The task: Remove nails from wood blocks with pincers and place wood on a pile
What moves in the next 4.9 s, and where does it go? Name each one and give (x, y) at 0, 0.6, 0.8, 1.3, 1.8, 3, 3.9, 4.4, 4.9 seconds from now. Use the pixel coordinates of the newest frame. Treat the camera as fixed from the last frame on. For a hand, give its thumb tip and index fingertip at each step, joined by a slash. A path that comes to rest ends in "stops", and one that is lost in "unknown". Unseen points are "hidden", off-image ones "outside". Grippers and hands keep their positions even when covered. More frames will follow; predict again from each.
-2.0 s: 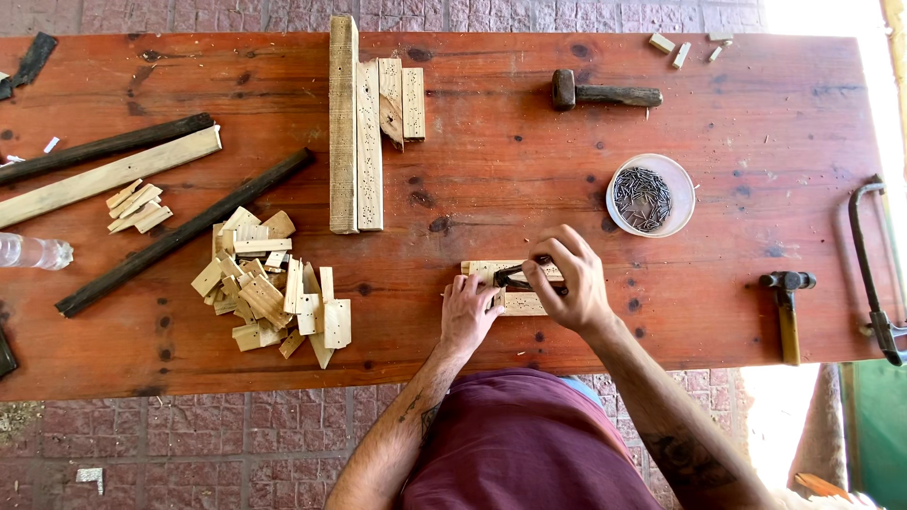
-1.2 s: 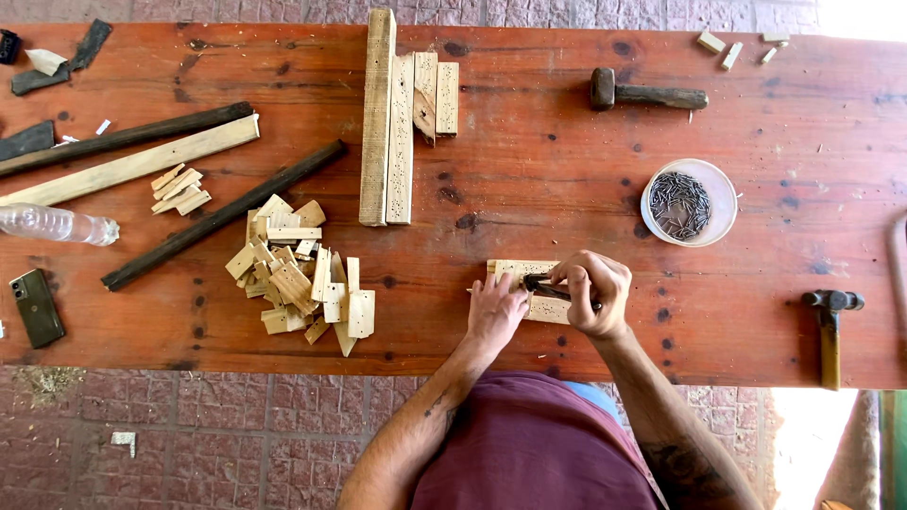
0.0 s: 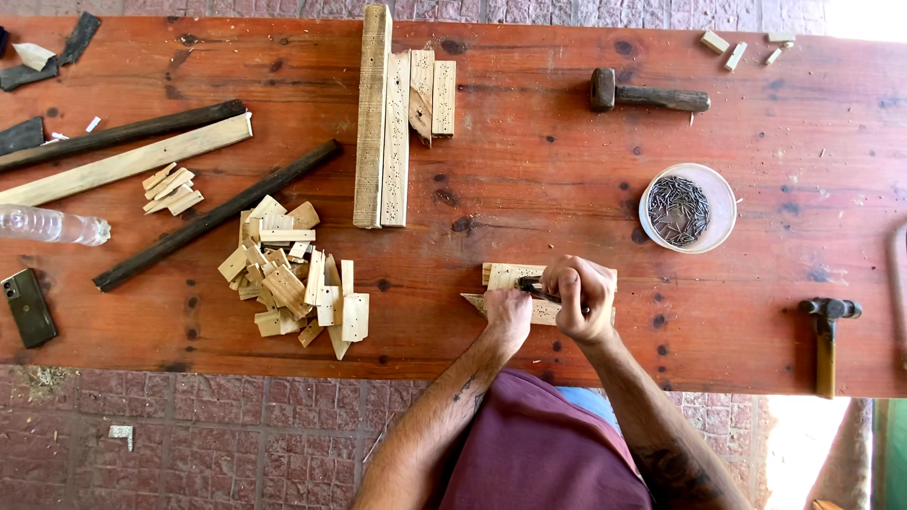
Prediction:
long dark metal pincers: (544, 289) (537, 293) (571, 285) (768, 234) (774, 221) (771, 241) (550, 309) (540, 314) (537, 333)
left hand: (522, 309)/(519, 312) (517, 311)/(516, 317) (515, 307)/(516, 314) (521, 307)/(513, 318) (532, 305)/(514, 312) (525, 307)/(510, 316) (519, 323)/(523, 280) (522, 324)/(527, 276) (520, 322)/(531, 277)
right hand: (569, 268)/(555, 297) (570, 281)/(555, 312) (573, 323)/(602, 323) (848, 154)/(818, 185) (885, 164)/(835, 186) (838, 242)/(837, 200) (580, 322)/(562, 289) (550, 308)/(555, 315) (518, 333)/(522, 345)

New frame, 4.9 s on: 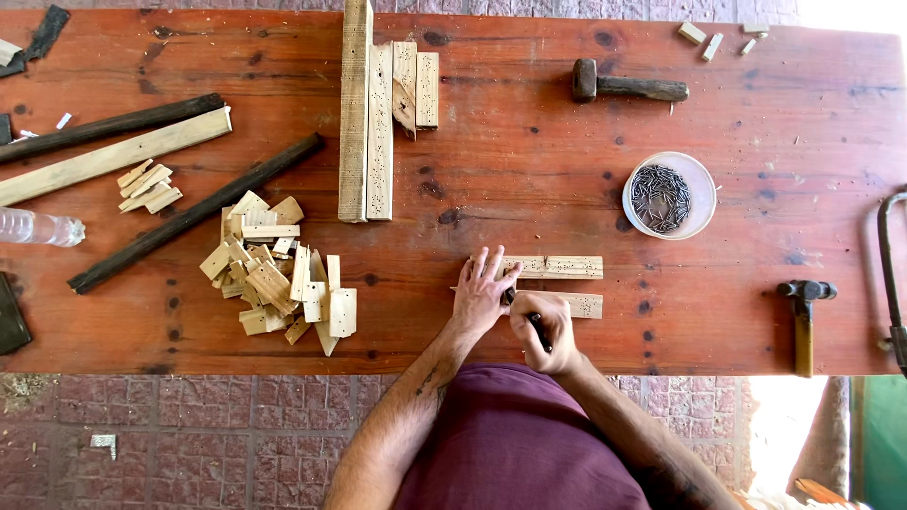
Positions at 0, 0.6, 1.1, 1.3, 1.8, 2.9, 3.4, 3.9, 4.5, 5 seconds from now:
long dark metal pincers: (530, 317) (688, 269) (730, 194) (727, 193) (726, 202) (734, 323) (776, 319) (759, 314) (596, 265) (532, 263)
narrow small wood block: hidden (511, 289) (515, 290) (503, 287) (399, 286) (360, 286) stops
left hand: (512, 311)/(521, 265) (517, 317)/(520, 260) (518, 315)/(520, 263) (514, 311)/(500, 257) (419, 302)/(380, 263) (587, 243)/(585, 243) (613, 221)/(606, 217) (582, 254)/(583, 243) (485, 300)/(481, 267) (489, 306)/(490, 266)
right hand: (511, 318)/(515, 330) (763, 209)/(725, 252) (830, 156)/(797, 167) (794, 190)/(804, 170) (813, 200)/(818, 173) (759, 322)/(755, 317) (787, 318)/(775, 319) (742, 309)/(740, 303) (597, 271)/(592, 257) (537, 267)/(530, 250)

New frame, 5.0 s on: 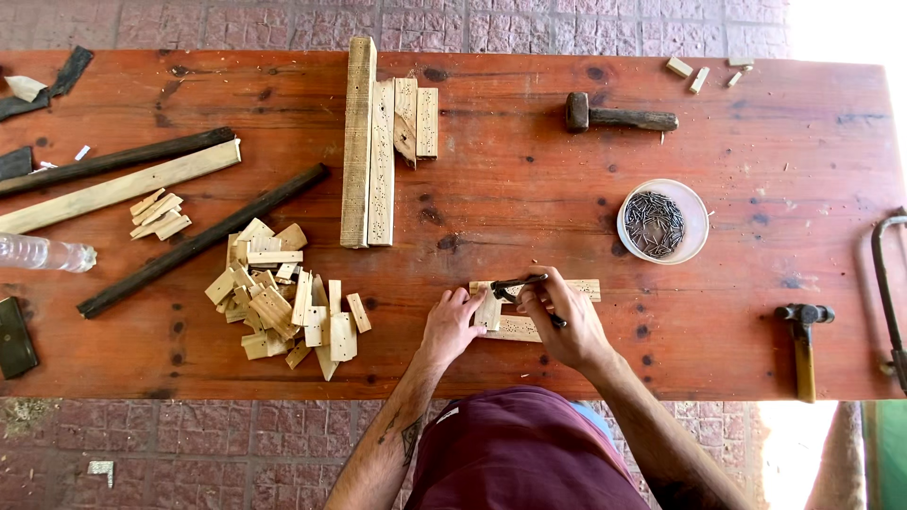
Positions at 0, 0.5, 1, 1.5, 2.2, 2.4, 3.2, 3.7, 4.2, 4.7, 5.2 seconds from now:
long dark metal pincers: (523, 292) (509, 298) (501, 296) (502, 290) (500, 283) (504, 288) (556, 236) (719, 226) (711, 233) (703, 238) (516, 341)
left hand: (485, 333)/(486, 293) (487, 302)/(479, 283) (510, 301)/(486, 267) (510, 301)/(488, 258) (508, 307)/(494, 306) (511, 308)/(497, 305) (508, 311)/(488, 308) (507, 313)/(484, 304) (507, 311)/(484, 303) (501, 306)/(489, 310) (499, 313)/(482, 280)
right hand: (528, 295)/(521, 279) (518, 290)/(515, 281) (506, 271)/(507, 294) (507, 269)/(512, 296) (507, 269)/(509, 295) (499, 283)/(502, 304) (621, 209)/(606, 246) (797, 182)/(768, 196) (779, 213)/(779, 212) (781, 215)/(774, 212) (533, 342)/(520, 324)

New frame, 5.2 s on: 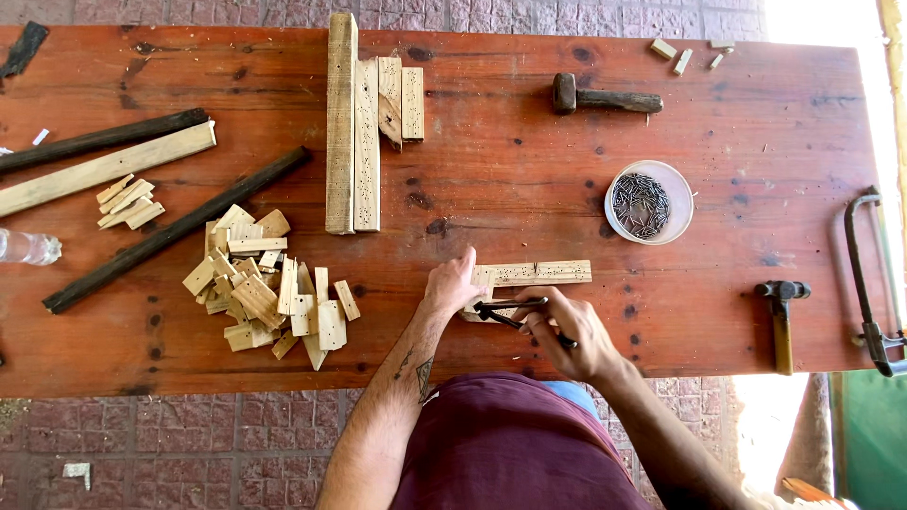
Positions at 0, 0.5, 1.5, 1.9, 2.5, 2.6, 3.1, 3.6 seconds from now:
long dark metal pincers: (516, 313) (502, 317) (691, 227) (701, 200) (695, 287) (696, 292) (661, 317) (661, 317)
wide small wood block: (479, 295) (479, 291) (481, 287) (443, 269) (303, 281) (272, 284) (264, 296) (264, 296)
pointed wood slat with holes: (513, 315) (513, 315) (513, 315) (513, 315) (513, 315) (513, 315) (513, 315) (540, 299)
left hand: (489, 294)/(472, 261) (488, 291)/(478, 268) (486, 295)/(468, 262) (460, 277)/(429, 249) (326, 295)/(281, 263) (291, 298)/(241, 263) (506, 338)/(521, 279) (508, 326)/(517, 259)
right hand: (530, 316)/(516, 299) (516, 322)/(503, 303) (754, 176)/(733, 193) (757, 190)/(764, 161) (719, 246)/(722, 254) (700, 264)/(705, 270) (602, 341)/(606, 337) (588, 373)/(586, 354)

